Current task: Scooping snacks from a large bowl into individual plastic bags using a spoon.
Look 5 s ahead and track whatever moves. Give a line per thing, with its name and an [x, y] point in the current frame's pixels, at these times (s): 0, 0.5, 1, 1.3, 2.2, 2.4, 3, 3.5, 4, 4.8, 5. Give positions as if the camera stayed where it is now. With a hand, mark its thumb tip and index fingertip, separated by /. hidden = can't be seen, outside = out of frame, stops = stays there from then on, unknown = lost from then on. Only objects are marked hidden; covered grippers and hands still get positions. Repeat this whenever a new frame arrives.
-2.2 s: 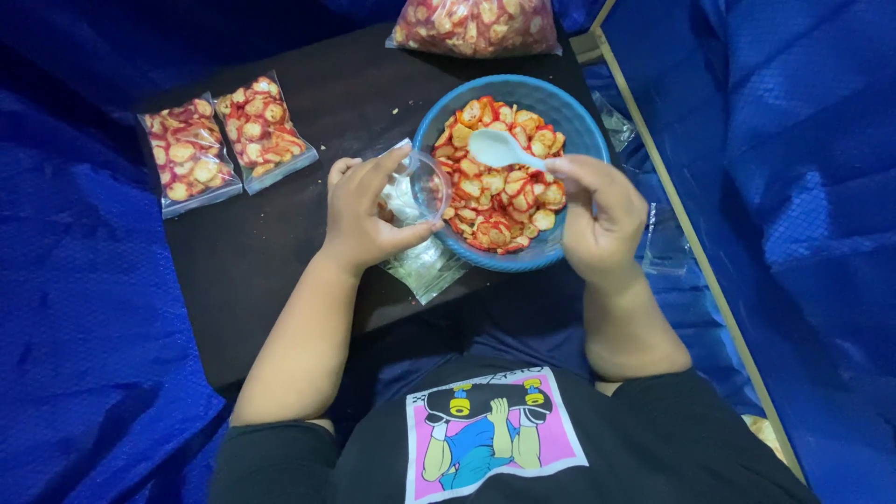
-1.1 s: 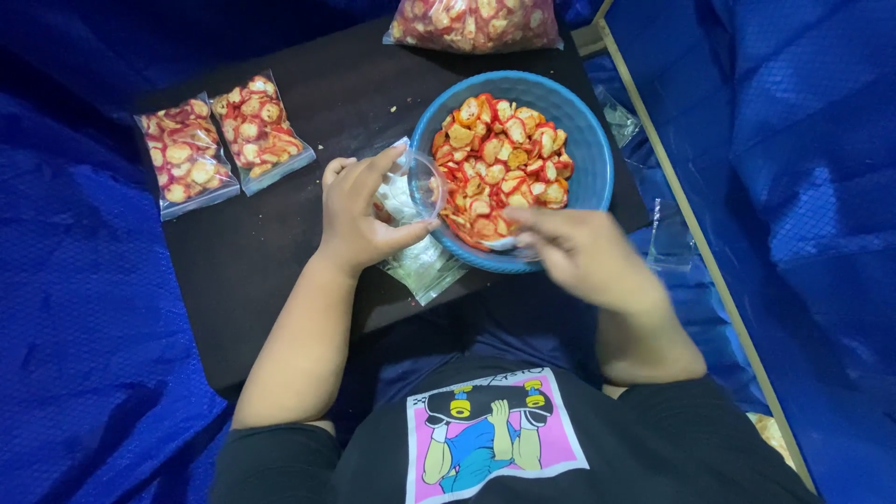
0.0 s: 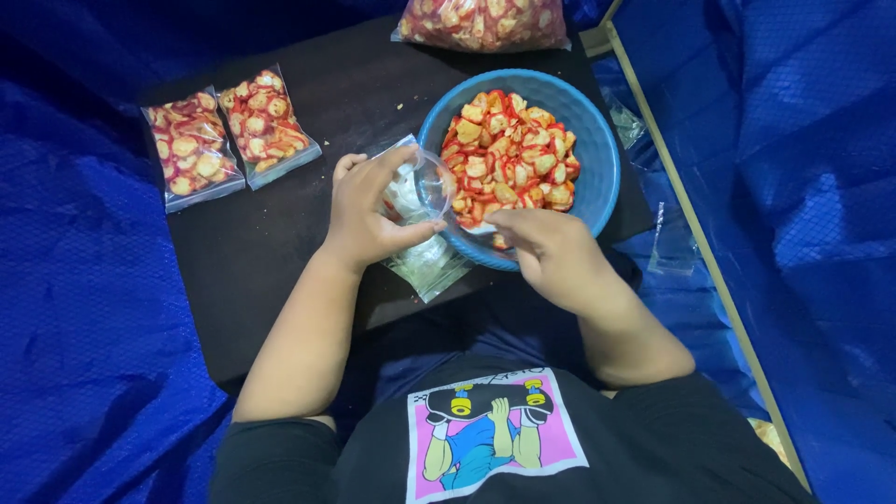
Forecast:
white plastic spoon: [493, 227] [498, 193] [519, 175] [487, 172] [482, 203] [487, 196] [508, 178] [491, 205] [492, 166] [450, 199] [451, 200]
left hand: [444, 228]/[417, 146] [444, 226]/[417, 144] [445, 222]/[414, 145] [445, 222]/[414, 143] [450, 227]/[415, 143] [447, 225]/[414, 143] [444, 220]/[410, 140] [445, 221]/[410, 139] [445, 220]/[408, 138] [446, 221]/[405, 133] [446, 221]/[399, 132]
right hand: [512, 228]/[489, 216] [529, 195]/[509, 185] [568, 174]/[559, 158] [549, 190]/[524, 196] [510, 199]/[484, 190] [515, 198]/[492, 183] [552, 177]/[534, 165] [531, 202]/[504, 193] [558, 193]/[532, 192] [506, 226]/[461, 237] [506, 222]/[462, 235]

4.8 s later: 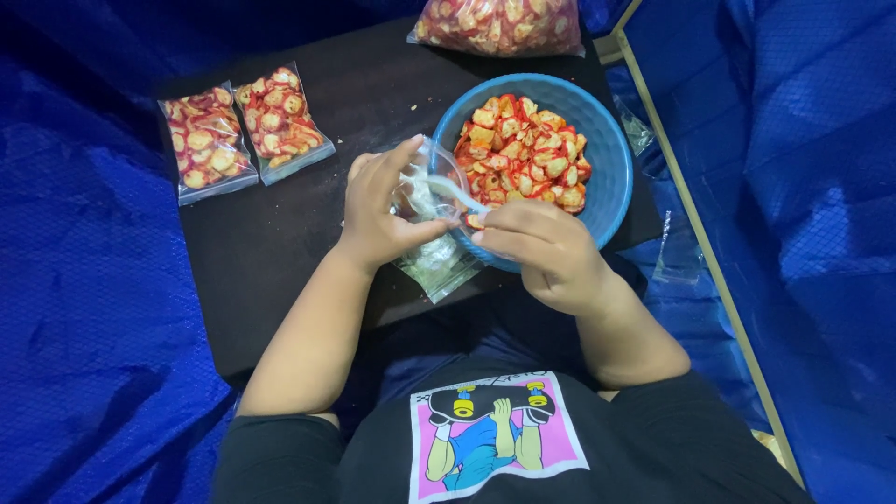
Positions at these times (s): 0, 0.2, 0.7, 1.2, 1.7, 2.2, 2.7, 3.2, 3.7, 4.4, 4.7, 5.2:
white plastic spoon: [465, 199] [466, 199] [529, 195] [491, 201] [506, 190] [528, 169] [473, 186] [514, 189] [506, 197] [495, 165] [509, 178] [509, 187]
clear zip bag of snacks: [427, 188] [427, 187] [408, 180] [412, 178] [416, 177] [421, 185] [426, 188] [420, 181] stops
left hand: [457, 222]/[422, 134] [457, 222]/[416, 133] [445, 209]/[410, 138] [444, 213]/[407, 131] [447, 210]/[410, 131] [450, 213]/[414, 135] [454, 220]/[424, 138] [447, 210]/[407, 132] [446, 211]/[411, 134] [447, 212]/[409, 133] [443, 208]/[407, 134] [441, 208]/[409, 138]
right hand: [519, 227]/[474, 236] [519, 223]/[475, 235] [562, 190]/[566, 159] [521, 211]/[491, 207] [549, 203]/[523, 197] [581, 183]/[566, 181] [524, 238]/[488, 242] [556, 211]/[513, 181] [546, 188]/[526, 166] [548, 186]/[530, 164] [545, 186]/[534, 143] [547, 177]/[542, 135]

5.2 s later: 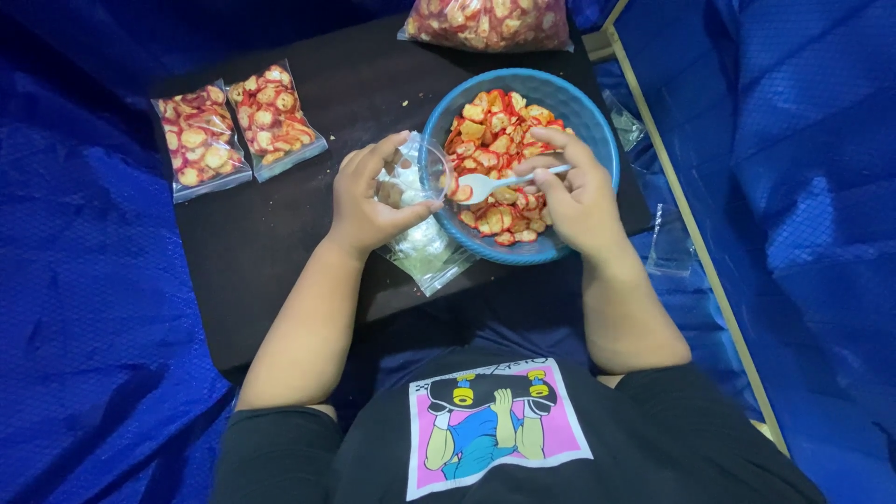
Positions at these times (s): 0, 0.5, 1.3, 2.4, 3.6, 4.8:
white plastic spoon: [504, 182] [516, 173] [526, 161] [519, 178] [500, 170] [508, 186]
left hand: [437, 203]/[404, 134] [434, 205]/[400, 138] [437, 208]/[402, 140] [437, 212]/[402, 142] [446, 220]/[412, 144] [443, 220]/[411, 144]
right hand: [542, 171]/[536, 130] [547, 172]/[537, 137] [578, 158]/[587, 116] [556, 167]/[555, 120] [552, 173]/[563, 138] [540, 175]/[523, 146]

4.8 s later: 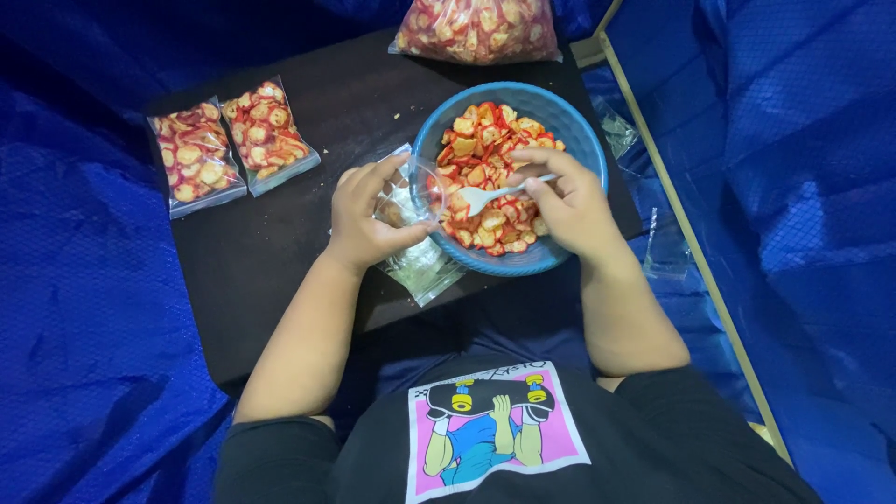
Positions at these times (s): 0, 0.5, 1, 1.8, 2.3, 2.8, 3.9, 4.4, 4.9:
white plastic spoon: [501, 192] [515, 177] [497, 170] [503, 187] [502, 166] [499, 191] [500, 157] [495, 195] [515, 175]
right hand: [532, 180]/[514, 152] [558, 165]/[555, 133] [544, 180]/[543, 160] [539, 174]/[525, 148] [554, 167]/[542, 159] [535, 191]/[502, 169] [548, 175]/[529, 167] [527, 188]/[505, 170] [563, 164]/[554, 143]

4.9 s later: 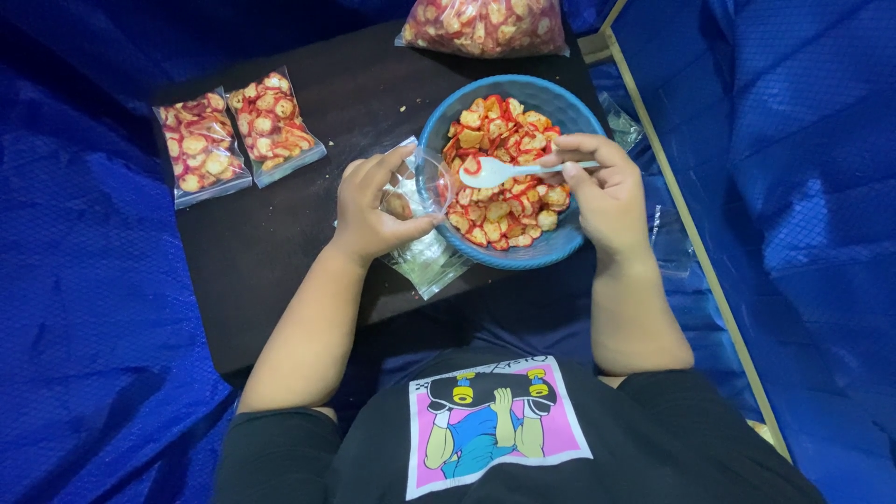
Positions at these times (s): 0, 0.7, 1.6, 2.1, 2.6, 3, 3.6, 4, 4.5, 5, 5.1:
white plastic spoon: [521, 171] [495, 205] hidden hidden hidden hidden hidden hidden hidden hidden hidden
clear zip bag of snacks: [413, 189] [398, 169] [497, 154] [487, 157] [466, 155] [442, 171] [466, 188] [431, 154] [460, 149] [431, 151] [429, 151]
left hand: [442, 219]/[413, 143] [431, 199]/[389, 125] [468, 241]/[428, 152] [471, 242]/[439, 177] [457, 230]/[437, 190] [450, 221]/[441, 192] [457, 237]/[423, 170] [447, 223]/[424, 173] [447, 228]/[422, 185] [449, 235]/[428, 191] [445, 229]/[424, 188]
right hand: [569, 160]/[560, 139] [526, 223]/[496, 216] [482, 197]/[475, 161] [499, 185]/[476, 161] [495, 191]/[485, 172] [481, 194]/[471, 173] [462, 216]/[464, 191] [474, 206]/[470, 188] [471, 203]/[477, 165] [472, 205]/[479, 145] [476, 202]/[484, 151]

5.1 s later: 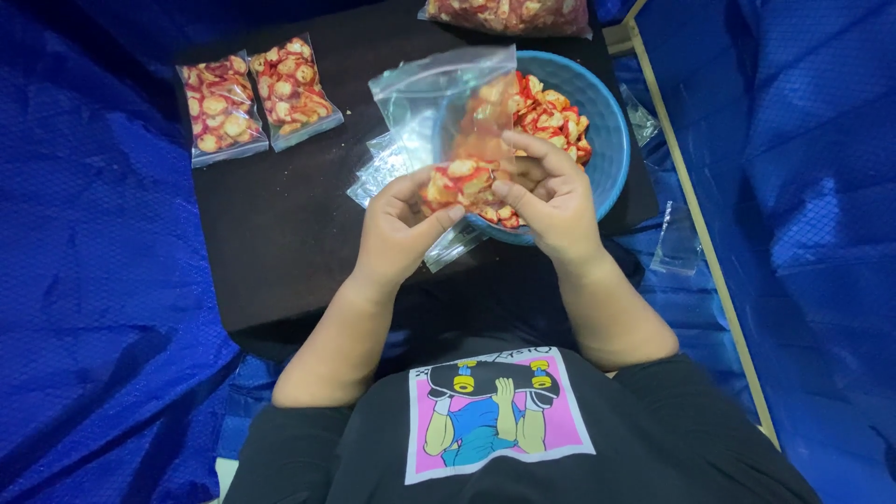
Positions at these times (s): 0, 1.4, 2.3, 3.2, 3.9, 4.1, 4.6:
clear zip bag of snacks: [452, 132] [474, 138] [462, 144] [481, 186] [468, 176] [457, 187] [399, 185]
left hand: [463, 214]/[443, 170] [445, 201]/[445, 190] [444, 190]/[451, 189] [472, 246]/[465, 192] [423, 209]/[435, 186] [404, 208]/[379, 172] [440, 248]/[362, 114]
right hand: [497, 187]/[510, 135] [477, 213]/[487, 185] [474, 220]/[478, 185] [502, 186]/[541, 102] [513, 167]/[524, 182] [499, 198]/[510, 223] [414, 198]/[422, 218]

